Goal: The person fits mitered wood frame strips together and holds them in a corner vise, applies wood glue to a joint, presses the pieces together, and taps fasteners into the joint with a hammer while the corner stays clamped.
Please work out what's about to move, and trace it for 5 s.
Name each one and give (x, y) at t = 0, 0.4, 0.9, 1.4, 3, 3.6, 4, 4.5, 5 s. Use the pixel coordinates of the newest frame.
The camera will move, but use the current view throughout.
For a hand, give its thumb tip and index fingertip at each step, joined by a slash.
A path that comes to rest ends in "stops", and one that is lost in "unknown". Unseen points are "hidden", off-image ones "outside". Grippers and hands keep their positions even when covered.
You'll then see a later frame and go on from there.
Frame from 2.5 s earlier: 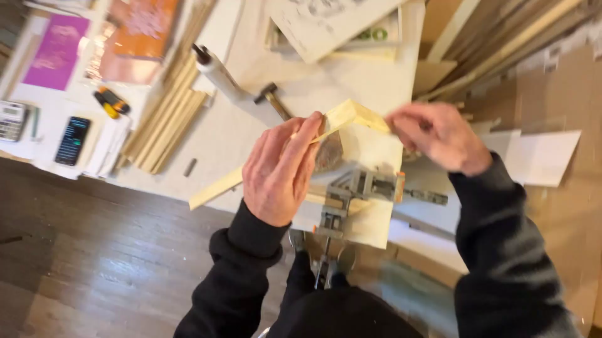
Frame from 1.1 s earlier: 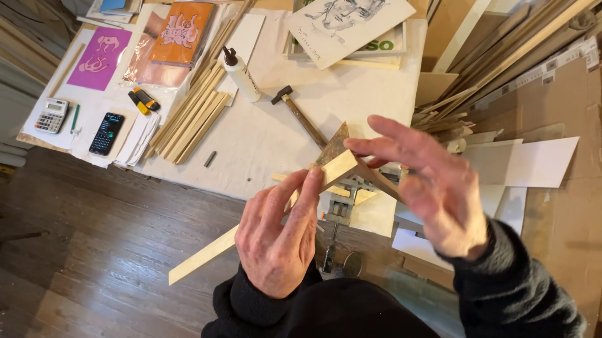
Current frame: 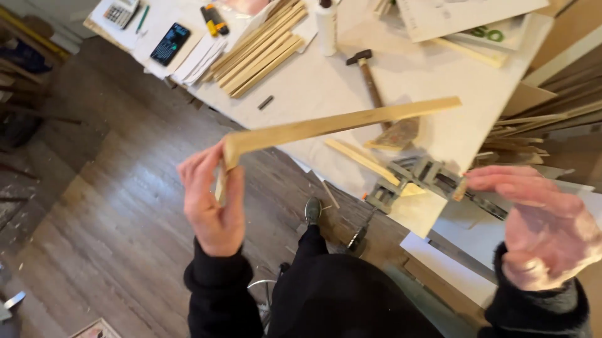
L-shaped joined wood frame piece: (301, 130) (260, 125) (291, 97) (291, 80) (292, 71) stops
yellow and black utility knife: (209, 22) hidden hidden hidden (216, 42) (301, 62) (308, 92) (319, 151) (383, 211)
left hand: (238, 167)/(226, 144) (229, 185)/(218, 179) (261, 143)/(254, 135) (266, 142)/(256, 130) (209, 32)/(217, 23) (275, 55)/(296, 55) (287, 85)/(287, 92) (308, 146)/(319, 156) (374, 225)/(380, 215)
right hand: (510, 266)/(527, 198) (413, 197)/(413, 178) (339, 205)/(350, 191) (382, 284)/(387, 284) unknown

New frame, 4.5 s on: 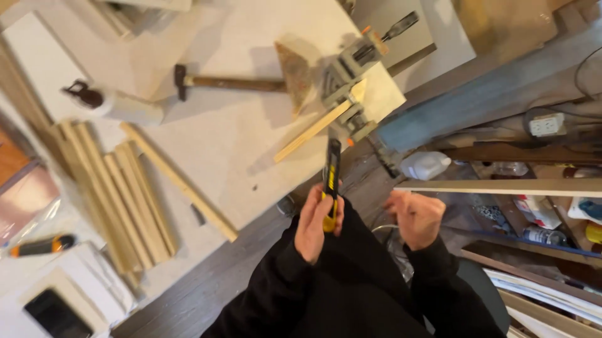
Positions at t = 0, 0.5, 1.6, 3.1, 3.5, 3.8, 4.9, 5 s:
yellow and black utility knife: (331, 183) (413, 140) (410, 114) (409, 121) (412, 103) (405, 118) (416, 108) (411, 110)
left hand: (328, 196)/(337, 185) (426, 151)/(406, 140) (363, 125)/(359, 103) stops
right hand: (391, 196)/(389, 194) (409, 129)/(403, 109) (393, 103)/(382, 90) (398, 107)/(386, 91) (407, 125)/(387, 113) (400, 108)/(383, 97) (397, 103)/(384, 89) (397, 103)/(385, 90)

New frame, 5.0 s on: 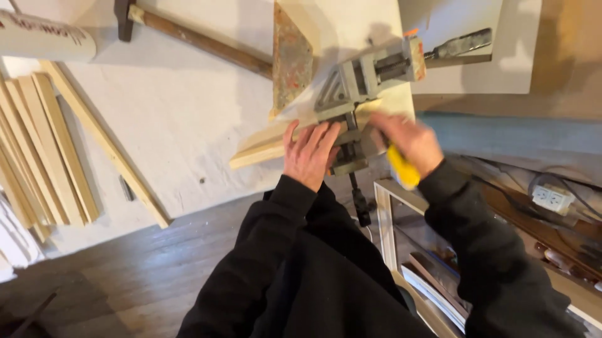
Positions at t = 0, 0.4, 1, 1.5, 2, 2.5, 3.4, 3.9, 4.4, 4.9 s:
yellow and black utility knife: (397, 158) (431, 164) (479, 170) (390, 154) (389, 160) (404, 153) (389, 181) (388, 190) (397, 167) (388, 179)
left hand: (335, 152)/(337, 126) (364, 172)/(354, 147) (377, 196)/(366, 200) (335, 151)/(344, 131) (336, 149)/(343, 131) (334, 152)/(344, 134) (395, 185)/(388, 159) (394, 181)/(383, 176) (341, 151)/(340, 127) (338, 148)/(339, 127)
right hand: (385, 141)/(375, 122) (407, 165)/(391, 154) (442, 166)/(428, 156) (381, 137)/(372, 113) (382, 138)/(371, 114) (387, 141)/(376, 121) (410, 168)/(411, 150) (400, 177)/(400, 156) (380, 135)/(380, 120) (379, 147)/(372, 126)

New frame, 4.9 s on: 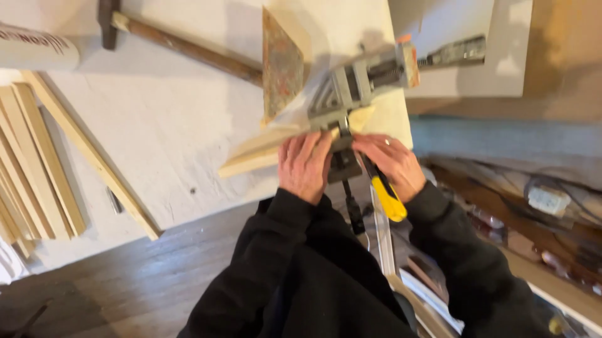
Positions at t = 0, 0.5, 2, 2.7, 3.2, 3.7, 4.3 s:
yellow and black utility knife: (382, 188) (388, 187) (306, 239) (114, 306) (15, 265) outside (11, 250)
longer mitered wood strip: hidden hidden hidden hidden hidden (0, 174) outside
left hand: (329, 153)/(330, 132) (331, 153)/(333, 132) (300, 237)/(289, 202) (78, 320)/(73, 291) (14, 268)/outside outside outside
right hand: (373, 153)/(364, 132) (383, 152)/(363, 133) (301, 225)/(283, 220) (140, 311)/(129, 310) (122, 307)/(114, 299) (132, 265)/(141, 263) (137, 254)/(154, 260)

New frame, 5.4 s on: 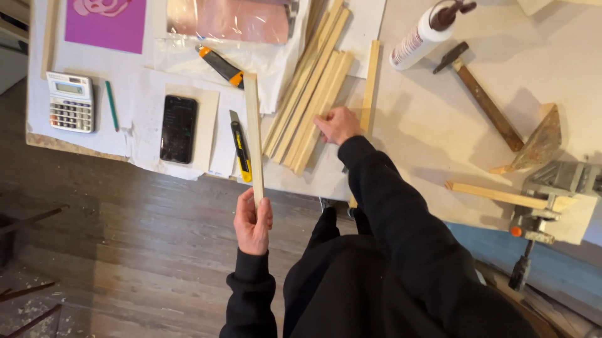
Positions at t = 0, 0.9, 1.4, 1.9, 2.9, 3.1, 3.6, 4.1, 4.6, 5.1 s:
longer mitered wood strip: (256, 174) (254, 154) (293, 150) (316, 160) (330, 195) (346, 189) (366, 181) (367, 181) (366, 183) (365, 186)
shorter mitered wood strip: (325, 113) (349, 135) (339, 137) (338, 142) (366, 190) (390, 185) (409, 176) (412, 176) (409, 177) (407, 179)
left hand: (266, 202)/(261, 192) (256, 178)/(259, 174) (292, 173)/(292, 151) (309, 179)/(306, 156) (365, 186)/(374, 152) (382, 186)/(398, 154) (393, 183)/(415, 154) (392, 185)/(416, 154) (392, 188)/(411, 157) (393, 190)/(409, 159)
right hand: (314, 118)/(323, 132) (345, 159)/(356, 143) (328, 161)/(325, 141) (325, 169)/(323, 153) (400, 157)/(399, 144) (424, 157)/(424, 143) (431, 156)/(434, 144) (431, 157)/(437, 142) (427, 158)/(435, 146) (424, 161)/(432, 149)

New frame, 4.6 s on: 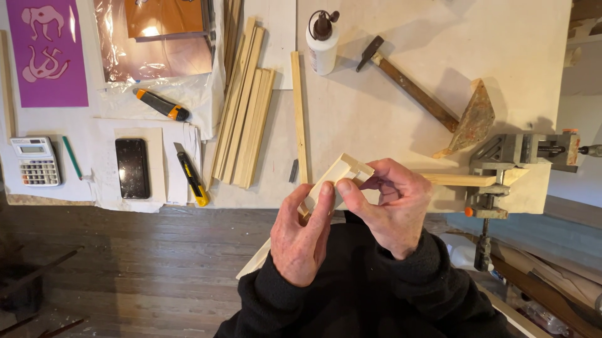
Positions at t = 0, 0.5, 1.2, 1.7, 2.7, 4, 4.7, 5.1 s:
longer mitered wood strip: (292, 214) (291, 216) (221, 264) (209, 287) (222, 296) stops
shorter mitered wood strip: (318, 208) (317, 210) (238, 250) (234, 277) (246, 300) (252, 299) stops
white glue bottle with brown nozzle: (323, 44) (323, 44) (310, 49) (383, 87) (448, 140) (452, 145) (447, 146) (425, 137)
left hand: (325, 212)/(329, 183) (327, 214)/(328, 185) (254, 245)/(242, 216) (257, 257)/(253, 226) (280, 296)/(289, 261) (284, 297)/(297, 263) (284, 299)/(297, 267) (282, 303)/(296, 269)
right hand: (344, 182)/(353, 168) (343, 186)/(351, 171) (327, 56)/(283, 65) (426, 64)/(373, 63) (538, 144)/(439, 122) (546, 159)/(437, 131) (524, 159)/(430, 129) (487, 159)/(406, 105)

